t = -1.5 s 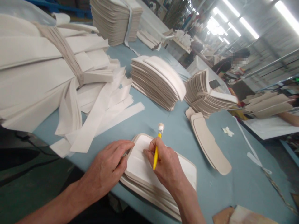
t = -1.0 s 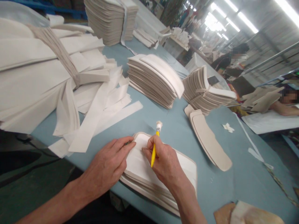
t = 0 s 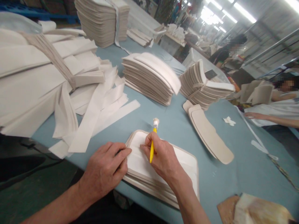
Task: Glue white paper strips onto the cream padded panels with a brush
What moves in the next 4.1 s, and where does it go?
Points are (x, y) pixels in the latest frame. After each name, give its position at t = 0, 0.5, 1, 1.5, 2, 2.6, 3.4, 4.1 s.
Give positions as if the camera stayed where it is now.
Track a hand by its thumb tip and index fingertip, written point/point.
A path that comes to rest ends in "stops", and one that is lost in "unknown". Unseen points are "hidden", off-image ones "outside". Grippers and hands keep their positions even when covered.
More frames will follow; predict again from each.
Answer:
yellow-handled glue brush: (153, 141) (153, 141) (153, 141) (153, 141) (153, 140) (153, 141) (156, 141) (162, 143)
right hand: (145, 147)/(148, 147) (145, 147)/(147, 148) (145, 147)/(146, 147) (146, 147)/(146, 147) (145, 147)/(145, 146) (145, 147)/(144, 145) (149, 149)/(148, 146) (151, 150)/(153, 147)

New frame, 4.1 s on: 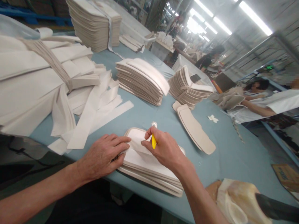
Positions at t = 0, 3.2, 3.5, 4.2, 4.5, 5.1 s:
yellow-handled glue brush: (154, 136) (213, 167) (200, 165) (146, 133) (173, 147) (184, 153)
white paper strip: (153, 154) hidden (166, 153) (155, 152) (155, 151) (153, 150)
right hand: (144, 143)/(146, 140) (203, 161)/(201, 167) (186, 159)/(187, 163) (142, 137)/(141, 136) (167, 150)/(165, 152) (178, 156)/(176, 158)

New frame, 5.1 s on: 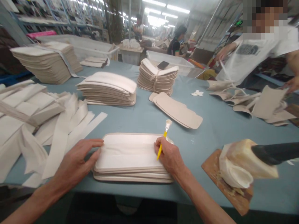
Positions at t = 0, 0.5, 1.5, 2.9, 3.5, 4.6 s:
yellow-handled glue brush: (163, 139) (163, 139) (178, 142) (192, 158) stops
white paper strip: (132, 149) (136, 149) (142, 147) (140, 147) (142, 150) (139, 150)
cream padded panel with white lining: (132, 151) (132, 151) (132, 151) (132, 151) (132, 151) (138, 151)
left hand: (100, 150)/(102, 146) (131, 135)/(128, 121) (149, 124)/(147, 115) (179, 146)/(182, 136) (141, 136)/(135, 123) unknown
right hand: (159, 145)/(157, 147) (159, 145)/(157, 146) (170, 143)/(170, 145) (185, 155)/(183, 157) (183, 156)/(184, 156) (182, 157)/(182, 154)

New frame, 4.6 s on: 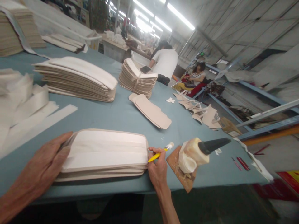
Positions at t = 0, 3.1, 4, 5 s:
yellow-handled glue brush: (161, 153) (128, 98) (111, 85) (137, 120)
white paper strip: (111, 148) (73, 64) (76, 68) (80, 70)
cream padded panel with white lining: (110, 149) (73, 65) (77, 69) (80, 71)
right hand: (151, 153)/(152, 150) (119, 95)/(123, 100) (102, 81)/(109, 85) (124, 123)/(130, 125)

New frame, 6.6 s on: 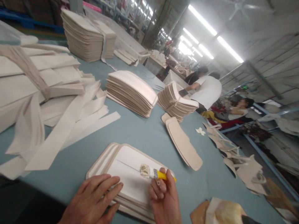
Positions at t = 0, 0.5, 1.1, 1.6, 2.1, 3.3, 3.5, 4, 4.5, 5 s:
yellow-handled glue brush: (159, 174) (144, 162) (155, 170) (189, 187) (209, 201) (195, 209) (198, 210) (207, 216) (187, 208) (164, 195)
right hand: (170, 168)/(161, 172) (147, 154)/(141, 162) (155, 161)/(151, 172) (192, 178)/(185, 189) (206, 188)/(198, 194) (197, 203)/(190, 209) (198, 203)/(191, 209) (203, 208)/(196, 206) (180, 197)/(174, 198) (163, 185)/(157, 190)

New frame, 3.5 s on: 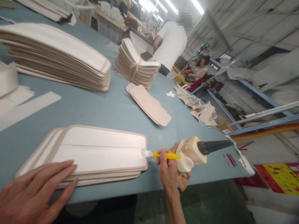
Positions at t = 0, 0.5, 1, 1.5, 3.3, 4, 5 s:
yellow-handled glue brush: (162, 155) (165, 156) (148, 157) (121, 157) (144, 167) (107, 161) (156, 162)
right hand: (161, 150)/(157, 157) (160, 151)/(157, 153) (140, 152)/(138, 155) (119, 150)/(116, 156) (139, 162)/(134, 165) (102, 156)/(97, 162) (152, 154)/(148, 159)

